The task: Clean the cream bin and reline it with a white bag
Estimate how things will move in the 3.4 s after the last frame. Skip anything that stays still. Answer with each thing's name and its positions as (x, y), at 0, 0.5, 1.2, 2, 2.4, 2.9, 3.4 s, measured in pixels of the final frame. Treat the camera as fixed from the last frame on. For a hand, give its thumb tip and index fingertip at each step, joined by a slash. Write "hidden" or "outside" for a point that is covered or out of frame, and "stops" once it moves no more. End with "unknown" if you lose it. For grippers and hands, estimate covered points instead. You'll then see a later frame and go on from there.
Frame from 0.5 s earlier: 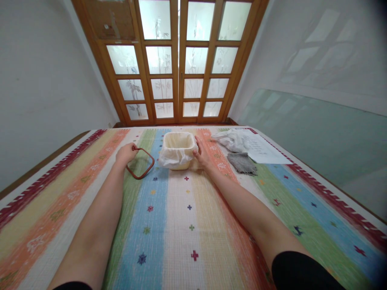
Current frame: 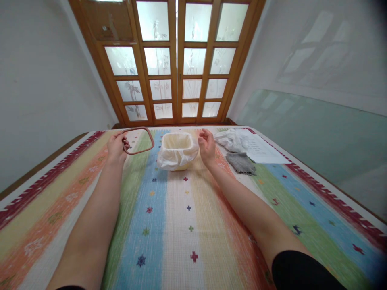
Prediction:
brown bin rim ring: (137, 140) (164, 137) (177, 136) (177, 141) stops
left hand: (126, 136)/(123, 134) (151, 132)/(148, 130) (166, 141)/(165, 134) (170, 151)/(168, 141) (169, 147)/(168, 144) (168, 146)/(168, 142) (167, 145)/(169, 140)
right hand: (200, 139)/(202, 129) (182, 149)/(177, 139) (189, 145)/(187, 145) (188, 150)/(187, 151) (187, 149)/(186, 151) (183, 141)/(180, 138) (186, 143)/(182, 140)

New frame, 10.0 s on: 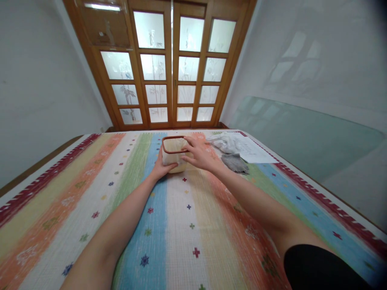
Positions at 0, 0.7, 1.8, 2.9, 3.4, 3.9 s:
cream bin with white bag liner: (175, 155) (203, 141) (209, 140) stops
brown bin rim ring: (175, 145) (204, 131) (211, 130) stops
right hand: (184, 155)/(183, 151) (211, 139)/(212, 136) (221, 137)/(218, 133) (176, 170)/(176, 161) stops

